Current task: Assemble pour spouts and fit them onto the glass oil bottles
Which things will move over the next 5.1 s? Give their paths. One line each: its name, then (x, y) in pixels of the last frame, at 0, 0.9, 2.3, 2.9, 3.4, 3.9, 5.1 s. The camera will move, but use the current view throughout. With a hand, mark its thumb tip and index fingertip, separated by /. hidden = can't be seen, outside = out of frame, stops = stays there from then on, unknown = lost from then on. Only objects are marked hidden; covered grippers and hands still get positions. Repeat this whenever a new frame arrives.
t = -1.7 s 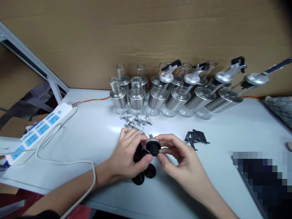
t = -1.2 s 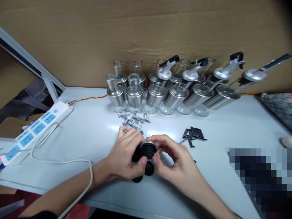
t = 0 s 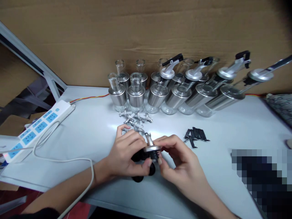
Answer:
silver pour spout with black stopper: (152, 149) (144, 139) (150, 147) (150, 148) (150, 155) (148, 157) (148, 159)
black spout lever: hidden (185, 143) (159, 138) (158, 141) (159, 146) (157, 146) (156, 150)
left hand: (149, 155)/(146, 151) (141, 143)/(152, 139) (147, 150)/(160, 134) (147, 151)/(158, 137) (148, 157)/(160, 140) (150, 159)/(157, 142) (157, 167)/(154, 144)
right hand: (157, 155)/(155, 148) (188, 134)/(182, 138) (162, 144)/(164, 148) (158, 147)/(159, 145) (157, 152)/(159, 152) (154, 158)/(161, 152) (157, 157)/(157, 153)

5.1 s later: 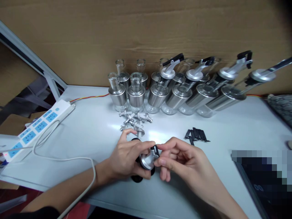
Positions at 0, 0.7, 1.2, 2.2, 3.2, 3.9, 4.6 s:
silver pour spout with black stopper: (148, 159) (147, 156) (152, 163) (156, 156) hidden hidden (199, 134)
black spout lever: (156, 150) (154, 146) (162, 152) (167, 151) hidden hidden hidden
glass oil bottle with steel sleeve: (136, 96) (136, 96) (136, 96) (136, 96) (134, 96) (164, 97) hidden
left hand: (157, 168)/(154, 145) (148, 160)/(153, 129) (155, 167)/(165, 141) (149, 158)/(158, 136) (149, 152)/(157, 151) (142, 145)/(122, 113) unknown
right hand: (157, 157)/(157, 153) (155, 153)/(147, 148) (155, 151)/(158, 161) (162, 155)/(158, 153) (132, 94)/(134, 81) unknown

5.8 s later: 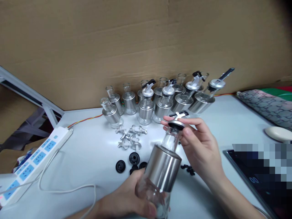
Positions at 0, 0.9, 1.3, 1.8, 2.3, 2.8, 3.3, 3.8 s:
silver pour spout with black stopper: (177, 123) (169, 127) (173, 133) hidden (122, 100) stops
black spout lever: (180, 114) (173, 117) (177, 120) hidden (123, 93) (121, 93) stops
glass oil bottle with steel sleeve: (162, 170) (161, 168) (165, 176) (142, 123) (126, 115) stops
left hand: (158, 218)/(163, 187) outside/(159, 183) outside/(167, 195) outside/(170, 182) (166, 209)/(170, 188) outside outside/(165, 218) outside
right hand: (181, 129)/(179, 124) (169, 139)/(175, 129) (175, 144)/(181, 137) unknown

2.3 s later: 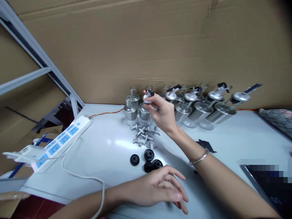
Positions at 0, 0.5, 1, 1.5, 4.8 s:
silver pour spout: (156, 131) (156, 131) (158, 131) (161, 133) (185, 160)
left hand: (188, 196)/(187, 184) outside/(190, 218) outside/(175, 215) outside (186, 176)/(186, 164)
right hand: (147, 104)/(143, 102) (153, 109)/(143, 101) (164, 134)/(159, 132) (168, 134)/(165, 135) (221, 182)/(217, 170)

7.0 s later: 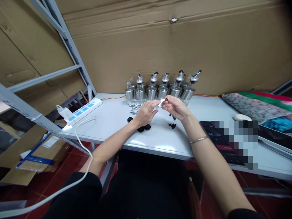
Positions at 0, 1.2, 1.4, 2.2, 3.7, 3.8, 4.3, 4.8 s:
round black stopper: hidden (139, 115) (139, 115) (144, 109) (156, 106) (157, 106) (156, 106) (155, 110)
left hand: (158, 111)/(162, 102) (142, 107)/(142, 108) (141, 107)/(142, 108) (146, 100)/(140, 107) (153, 109)/(154, 107) (153, 109)/(154, 107) (153, 110)/(154, 98) (153, 113)/(158, 105)
right hand: (167, 98)/(166, 99) (168, 94)/(164, 98) (168, 94)/(164, 98) (166, 95)/(163, 99) (168, 93)/(165, 95) (166, 94)/(162, 97) (163, 96)/(159, 100) (160, 99)/(156, 103)

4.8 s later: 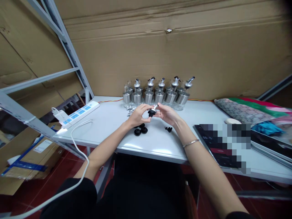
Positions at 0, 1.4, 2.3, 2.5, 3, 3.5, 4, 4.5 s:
silver pour spout: (154, 109) (153, 109) (151, 106) (151, 107) (150, 107) (149, 108) (149, 111) (150, 114)
left hand: (149, 117)/(154, 109) (147, 116)/(152, 110) (146, 111)/(150, 105) (147, 112)/(151, 106) (148, 112)/(149, 106) (147, 114)/(148, 109) (147, 116)/(148, 111) (148, 115)/(148, 112)
right hand: (156, 103)/(153, 107) (155, 104)/(151, 107) (152, 109)/(152, 105) (150, 112)/(151, 107) (150, 112)/(150, 106) (149, 113)/(148, 108) (149, 116)/(150, 111) (150, 115)/(152, 113)

